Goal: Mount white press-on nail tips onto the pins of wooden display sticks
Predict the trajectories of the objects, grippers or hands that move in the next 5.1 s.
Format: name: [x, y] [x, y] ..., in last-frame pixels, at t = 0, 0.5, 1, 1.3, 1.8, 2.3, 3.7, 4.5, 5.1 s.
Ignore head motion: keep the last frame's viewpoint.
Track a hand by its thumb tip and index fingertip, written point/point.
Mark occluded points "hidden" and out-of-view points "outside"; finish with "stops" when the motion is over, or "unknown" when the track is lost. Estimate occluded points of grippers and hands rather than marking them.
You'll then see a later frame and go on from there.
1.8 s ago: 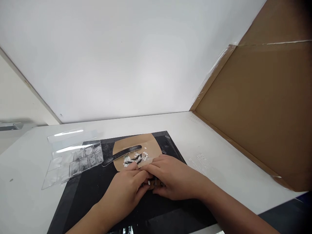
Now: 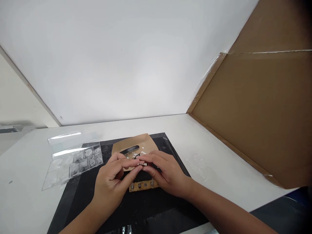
black and white press-on nail tip: [144, 164] [143, 163] [144, 170] [144, 170] [141, 170] [142, 169] [139, 165] [138, 165] [141, 164]
left hand: [137, 167]/[139, 162] [137, 166]/[140, 160] [140, 170]/[145, 168] [137, 169]/[143, 168] [135, 169]/[139, 168] [135, 168]/[140, 166] [135, 167]/[139, 164] [136, 166]/[137, 168] [137, 164]/[139, 164]
right hand: [144, 168]/[137, 159] [146, 165]/[140, 161] [148, 168]/[144, 169] [148, 170]/[144, 171] [143, 173]/[139, 171] [143, 173]/[139, 173] [145, 165]/[143, 167] [147, 164]/[139, 165] [143, 169]/[139, 164]

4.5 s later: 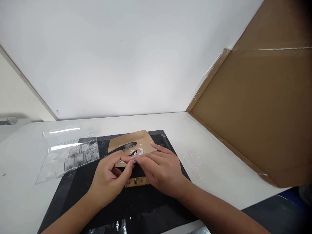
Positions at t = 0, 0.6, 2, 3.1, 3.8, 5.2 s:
left hand: [132, 162]/[134, 164] [133, 160]/[135, 160] [134, 160]/[138, 160] [135, 165]/[136, 165] [135, 167]/[138, 166] [135, 165]/[141, 163]

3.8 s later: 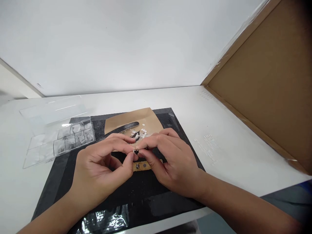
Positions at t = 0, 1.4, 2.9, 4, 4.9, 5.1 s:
black and white press-on nail tip: [136, 151] [140, 149] [139, 145] [143, 141] [147, 138] [146, 146]
left hand: [133, 155]/[137, 154] [134, 153]/[142, 152] [126, 148]/[131, 149] [120, 136]/[122, 136] [122, 140]/[121, 134] [135, 175]/[131, 153]
right hand: [142, 148]/[139, 150] [145, 146]/[142, 147] [140, 144]/[135, 146] [143, 142]/[143, 144] [144, 143]/[147, 141] [144, 151]/[147, 148]

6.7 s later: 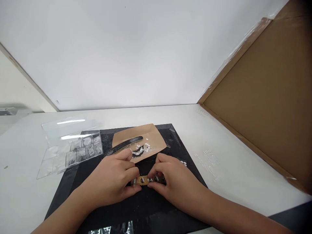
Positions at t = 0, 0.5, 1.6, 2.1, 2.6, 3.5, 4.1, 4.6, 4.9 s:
black nail file: [123, 144] [123, 144] [123, 144] [123, 144] [123, 144] [122, 143] [121, 137] [127, 137] [131, 142]
clear press-on nail tip: hidden hidden hidden hidden hidden hidden hidden [165, 138] [159, 138]
left hand: [140, 182]/[135, 181] [140, 182]/[135, 180] [140, 182]/[136, 179] [142, 188]/[135, 172] [121, 142]/[123, 138] [122, 148]/[122, 143] [117, 140]/[122, 134] [125, 144]/[130, 139] [131, 147]/[134, 155]
right hand: [151, 184]/[151, 183] [157, 181]/[152, 183] [154, 177]/[151, 179] [159, 186]/[153, 171] [163, 136]/[165, 146] [187, 126]/[179, 125] [165, 149]/[166, 148] [167, 136]/[165, 136] [162, 135]/[157, 140]

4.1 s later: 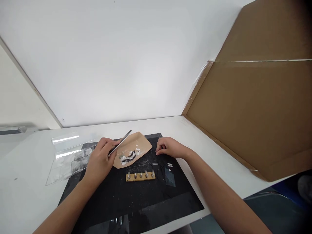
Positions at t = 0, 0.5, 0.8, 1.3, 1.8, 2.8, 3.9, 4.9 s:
black nail file: [118, 144] [123, 144] [126, 147] [131, 149] stops
clear press-on nail tip: hidden [152, 143] [145, 142] [139, 143] [136, 145] [137, 142] [133, 147] [134, 146]
left hand: [115, 147]/[119, 142] [122, 149]/[126, 146] [126, 150]/[129, 158] [130, 152]/[136, 155] [129, 152]/[135, 155] [131, 152]/[135, 155] [129, 153]/[134, 158] [130, 154]/[136, 158]
right hand: [155, 154]/[156, 153] [153, 141]/[152, 141] [146, 139]/[145, 143] [140, 142]/[142, 144] [139, 145]/[138, 148] [138, 142]/[140, 147] [136, 143]/[140, 150] [137, 142]/[141, 148]

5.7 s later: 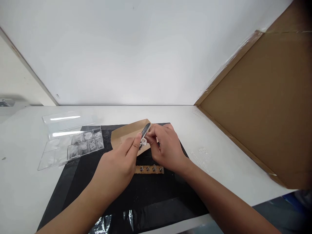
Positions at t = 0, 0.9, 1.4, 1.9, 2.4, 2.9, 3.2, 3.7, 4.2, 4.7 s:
black nail file: [143, 135] [141, 136] [141, 134] [142, 134] [129, 129] [132, 138] [132, 138] [130, 138] [129, 139] [129, 140]
clear press-on nail tip: [146, 136] [145, 136] [144, 135] [144, 136] [144, 142] [143, 142] [144, 145] [145, 149] [148, 148] [151, 142]
left hand: [129, 151]/[144, 132] [128, 152]/[142, 135] [129, 151]/[143, 134] [129, 150]/[142, 133] [125, 138]/[127, 128] [137, 144]/[142, 142] [140, 145]/[144, 144] [141, 147]/[144, 148] [133, 139]/[134, 139] [132, 138]/[133, 139]
right hand: [148, 134]/[151, 140] [148, 133]/[151, 139] [147, 134]/[150, 140] [146, 136]/[149, 144] [146, 141]/[146, 143] [145, 142]/[146, 145] [144, 145]/[144, 145] [145, 152]/[152, 149] [150, 145]/[154, 149] [153, 139]/[152, 144]

